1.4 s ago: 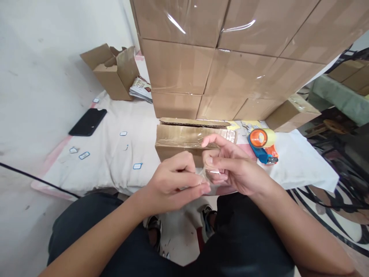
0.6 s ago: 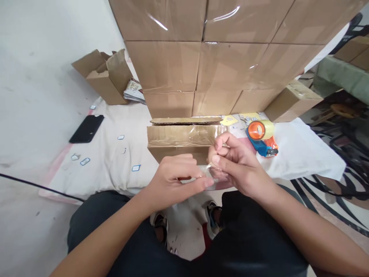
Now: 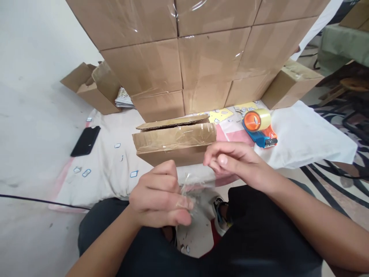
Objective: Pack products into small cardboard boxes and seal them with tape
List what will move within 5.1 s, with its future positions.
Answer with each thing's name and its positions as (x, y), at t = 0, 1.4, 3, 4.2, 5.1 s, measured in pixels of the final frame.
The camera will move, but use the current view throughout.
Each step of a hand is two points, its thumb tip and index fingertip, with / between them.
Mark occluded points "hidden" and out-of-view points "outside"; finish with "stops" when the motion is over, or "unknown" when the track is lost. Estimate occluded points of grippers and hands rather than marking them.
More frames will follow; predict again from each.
crumpled piece of clear tape: (189, 189) (175, 164) hidden (176, 198) hidden
left hand: (196, 225)/(193, 210) (150, 152)/(163, 168) unknown
right hand: (212, 159)/(206, 167) (209, 175)/(206, 176) (224, 242)/(221, 224) (246, 122)/(227, 179) (181, 169)/(187, 230)

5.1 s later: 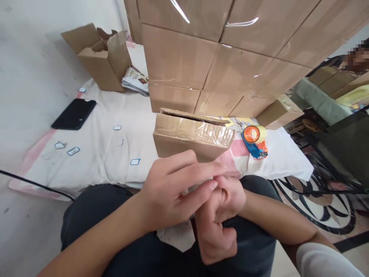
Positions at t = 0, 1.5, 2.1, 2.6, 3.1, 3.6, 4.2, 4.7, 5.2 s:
crumpled piece of clear tape: hidden (210, 170) (203, 164) (205, 156) (201, 157) (198, 160) (207, 155) stops
left hand: (210, 176)/(224, 171) (202, 167)/(204, 169) (198, 162)/(212, 150) (196, 159)/(212, 141) (202, 162)/(210, 149) (197, 157)/(200, 144) (200, 163)/(210, 157) (200, 158)/(205, 151) (200, 161)/(205, 159)
right hand: (209, 163)/(213, 219) (218, 171)/(219, 164) (209, 168)/(213, 171) (210, 160)/(213, 166) (206, 163)/(211, 165) (199, 164)/(201, 165) (203, 161)/(203, 170) (206, 163)/(202, 168) (208, 154)/(205, 163)

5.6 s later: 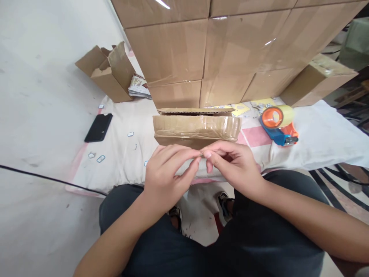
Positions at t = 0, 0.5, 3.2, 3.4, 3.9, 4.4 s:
orange and blue tape dispenser: (278, 125) (278, 125) (278, 125) (278, 125) (282, 119) (268, 127)
crumpled piece of clear tape: (202, 154) (204, 168) hidden hidden hidden hidden
left hand: (196, 158)/(200, 157) (206, 169)/(201, 158) (155, 182)/(152, 181) (155, 190)/(159, 193) (209, 142)/(207, 115) (209, 139)/(208, 123)
right hand: (203, 154)/(202, 156) (201, 166)/(213, 175) (183, 186)/(193, 188) (185, 187)/(192, 187) (308, 115)/(304, 122) (288, 117)/(283, 127)

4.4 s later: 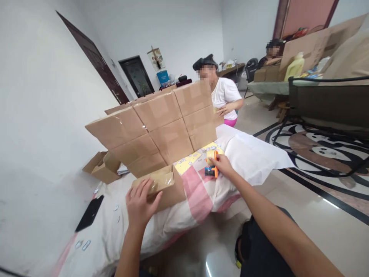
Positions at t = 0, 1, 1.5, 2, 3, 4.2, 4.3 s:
orange and blue tape dispenser: (212, 164) (212, 158) (207, 200) (216, 164) (208, 164) stops
strip of clear tape: hidden (209, 182) hidden hidden (168, 226) hidden hidden
left hand: (159, 192)/(153, 183) (210, 186)/(211, 194) (201, 219)/(206, 219) unknown
right hand: (209, 157)/(214, 163) (219, 150)/(216, 158) (214, 171)/(202, 187) (218, 154)/(215, 160) (163, 225)/(167, 226) (170, 212)/(164, 212) (169, 218)/(160, 216)

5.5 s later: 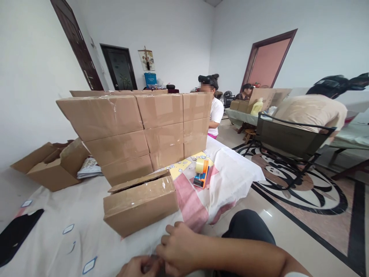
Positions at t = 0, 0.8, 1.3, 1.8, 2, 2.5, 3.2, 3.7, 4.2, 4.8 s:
small taped cardboard box: (141, 204) (141, 204) (141, 204) (141, 204) (141, 204) (147, 198) (149, 196) (150, 196) (158, 191) (163, 188)
strip of clear tape: hidden hidden (153, 228) (156, 233) (154, 215) (128, 195) (127, 203) (126, 200) (133, 186) (150, 177)
right hand: (166, 263)/(169, 249) (156, 255)/(157, 244) (165, 234)/(169, 240) (164, 231)/(165, 235) (161, 211)/(159, 213) (132, 196)/(142, 190) (124, 204)/(138, 187) (127, 206)/(136, 190) (132, 180)/(140, 181) (145, 173)/(154, 167)

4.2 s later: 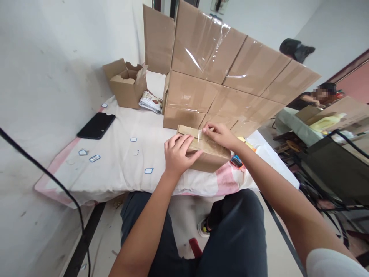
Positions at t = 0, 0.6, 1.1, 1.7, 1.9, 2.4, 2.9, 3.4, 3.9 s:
small taped cardboard box: (203, 150) (203, 150) (201, 150) (202, 158) (253, 167) (265, 140) (260, 138) stops
left hand: (201, 150)/(194, 139) (200, 149)/(194, 141) (200, 150)/(194, 143) (196, 154)/(188, 137) (197, 157)/(194, 141) (200, 164)/(201, 155) (199, 165)/(198, 167) (166, 158)/(160, 167) (174, 162)/(167, 167)
right hand: (202, 129)/(205, 134) (205, 130)/(214, 129) (199, 133)/(209, 136) (232, 173)/(238, 150) (292, 188)/(305, 169) (274, 149)/(290, 146) (238, 126)/(242, 117) (127, 95)/(124, 77) (116, 86)/(122, 83)

